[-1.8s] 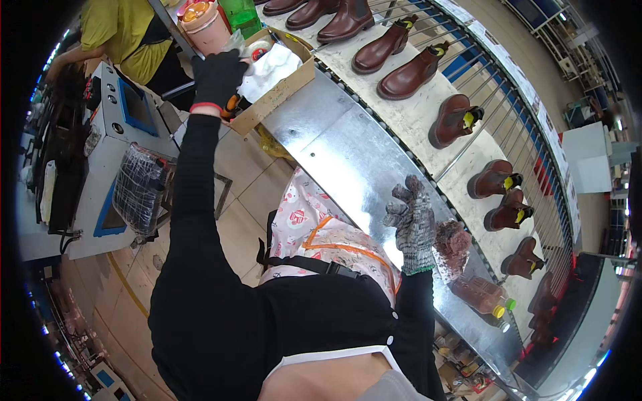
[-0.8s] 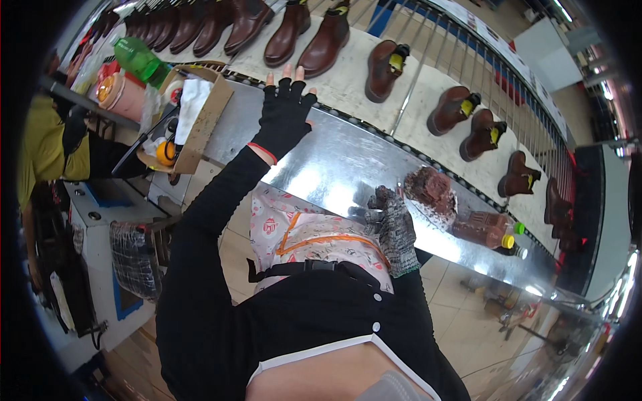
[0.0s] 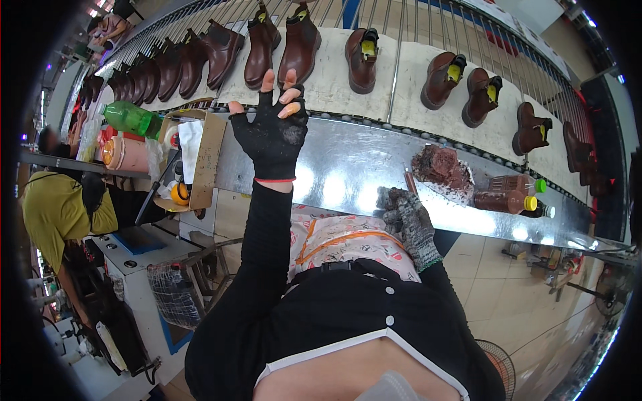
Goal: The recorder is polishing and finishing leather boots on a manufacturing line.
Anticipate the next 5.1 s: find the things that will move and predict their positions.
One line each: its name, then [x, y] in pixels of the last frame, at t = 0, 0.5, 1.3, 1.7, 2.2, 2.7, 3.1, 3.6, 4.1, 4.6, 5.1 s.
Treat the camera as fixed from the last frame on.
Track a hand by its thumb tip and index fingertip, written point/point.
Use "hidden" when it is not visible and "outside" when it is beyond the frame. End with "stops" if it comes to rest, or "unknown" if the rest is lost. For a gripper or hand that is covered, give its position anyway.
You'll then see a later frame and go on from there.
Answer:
left hand: [227, 101]/[272, 68] [239, 109]/[282, 86] [230, 115]/[279, 93] [247, 106]/[293, 94] [244, 105]/[298, 83] [245, 109]/[282, 108] [235, 113]/[266, 124] [348, 131]/[333, 100] [344, 133]/[331, 112] [336, 134]/[325, 117] [343, 118]/[333, 122]
right hand: [399, 200]/[392, 192] [369, 195]/[366, 178] [361, 202]/[357, 187] [362, 202]/[358, 189] [365, 203]/[359, 190] [367, 202]/[362, 189] [369, 203]/[362, 192] [396, 200]/[404, 183] [396, 210]/[402, 194] [367, 196]/[369, 189] [365, 195]/[367, 188]

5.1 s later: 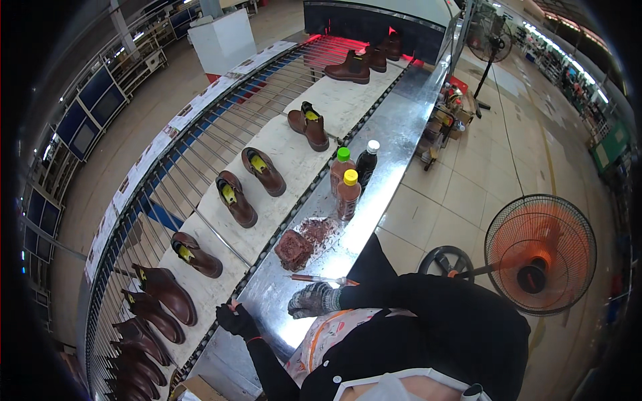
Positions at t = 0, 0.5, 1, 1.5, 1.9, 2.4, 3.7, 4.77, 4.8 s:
syringe of brown paste: [311, 279] [311, 279] [311, 279] [311, 279] [311, 279] [311, 279] [316, 267] [368, 132] [369, 129]
left hand: [232, 300]/[232, 309] [244, 299]/[232, 299] [247, 297]/[226, 293] [249, 294]/[235, 292] [250, 294]/[238, 293] [250, 294]/[239, 294] [247, 292]/[235, 293] [255, 287]/[239, 286] [255, 287]/[240, 285]
right hand: [297, 317]/[294, 311] [298, 317]/[297, 311] [299, 317]/[296, 311] [300, 315]/[298, 309] [301, 314]/[299, 309] [301, 314]/[299, 309] [329, 279]/[324, 260] [338, 175]/[345, 150] [341, 173]/[347, 148]

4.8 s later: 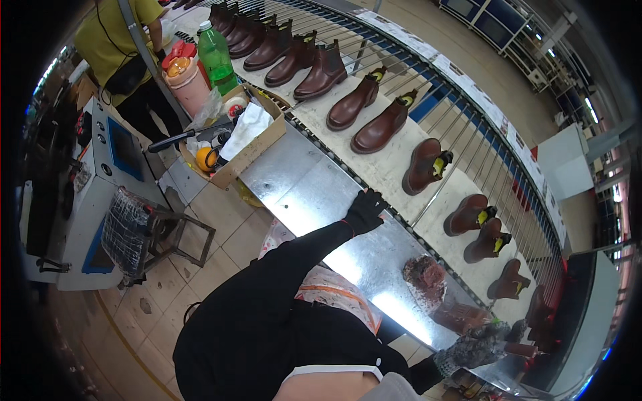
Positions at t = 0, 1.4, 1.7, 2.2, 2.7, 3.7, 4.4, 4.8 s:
syringe of brown paste: [518, 349] [542, 344] [541, 349] [540, 350] [537, 342] [561, 306] [559, 314] [548, 318]
green plastic bottle: [216, 58] [216, 58] [216, 58] [216, 58] [216, 58] [206, 61] [223, 64] [204, 65]
left hand: [382, 220]/[386, 204] [382, 216]/[383, 206] [382, 214]/[383, 207] [380, 216]/[382, 201] [378, 216]/[378, 201] [235, 33]/[219, 19] [253, 34]/[239, 16] [234, 41]/[211, 24]
right hand: [489, 325]/[506, 331] [515, 338]/[524, 320] [510, 338]/[522, 329] [499, 325]/[519, 336] [491, 328]/[516, 343] [533, 313]/[529, 293] [526, 316]/[519, 295] [534, 308]/[517, 301]

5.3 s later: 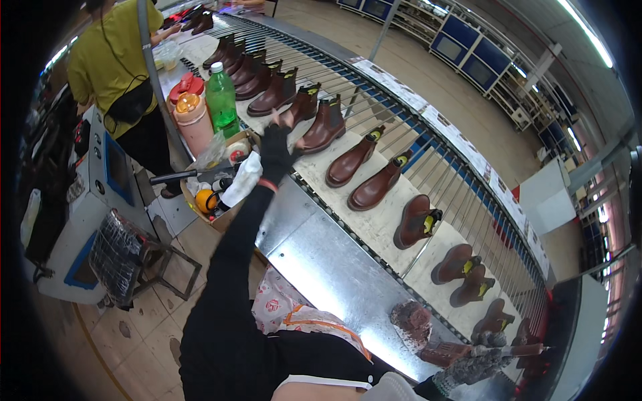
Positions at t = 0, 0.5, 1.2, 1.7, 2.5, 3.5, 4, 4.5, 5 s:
syringe of brown paste: [524, 350] [516, 366] [507, 360] [508, 363] [501, 356] [400, 344] [408, 339] stops
left hand: [299, 145]/[290, 120] [347, 253]/[350, 234] [338, 247]/[342, 228] [339, 246]/[342, 229] [341, 248]/[345, 230] stops
right hand: [497, 350]/[508, 341] [478, 354]/[497, 365] [490, 357]/[495, 351] [493, 363]/[496, 352] [471, 358]/[475, 348] [392, 352]/[405, 345] [403, 350]/[413, 343] stops

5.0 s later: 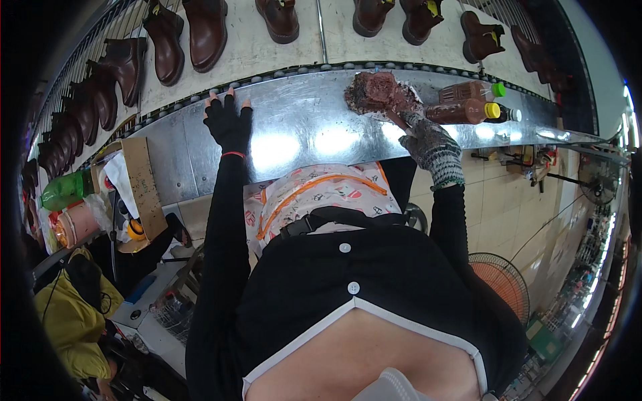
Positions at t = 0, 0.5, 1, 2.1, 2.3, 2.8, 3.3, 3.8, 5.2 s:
syringe of brown paste: [398, 121] [399, 122] [346, 114] [346, 112] [342, 110] [328, 112] [336, 109] stops
right hand: [405, 138]/[410, 118] [403, 141]/[408, 116] [340, 135]/[347, 126] [340, 132]/[347, 122] [336, 131]/[343, 121] [326, 134]/[331, 124] [332, 130]/[336, 122] [336, 126]/[333, 123] [331, 126]/[336, 128]

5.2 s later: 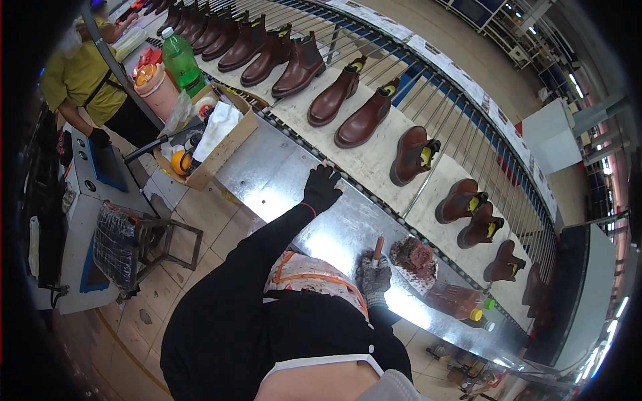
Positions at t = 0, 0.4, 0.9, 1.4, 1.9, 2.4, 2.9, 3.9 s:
syringe of brown paste: [378, 250] [377, 250] [376, 250] [371, 250] [367, 250] [363, 254] [369, 250] [405, 280]
brown leather boot: [364, 119] [364, 119] [364, 119] [364, 119] [364, 119] [356, 119] [334, 166] [337, 216]
left hand: [341, 188]/[338, 174] [344, 167]/[347, 169] [311, 131]/[313, 164] [197, 246]/[239, 293] [361, 122]/[362, 100] [379, 111]/[366, 99] [349, 156]/[342, 149] [389, 162]/[380, 187]
right hand: [365, 255]/[365, 259] [364, 256]/[366, 259] [364, 256]/[365, 259] [360, 257]/[363, 257] [359, 260]/[363, 257] [355, 261]/[360, 260] [358, 261]/[363, 255] [390, 287]/[400, 280]

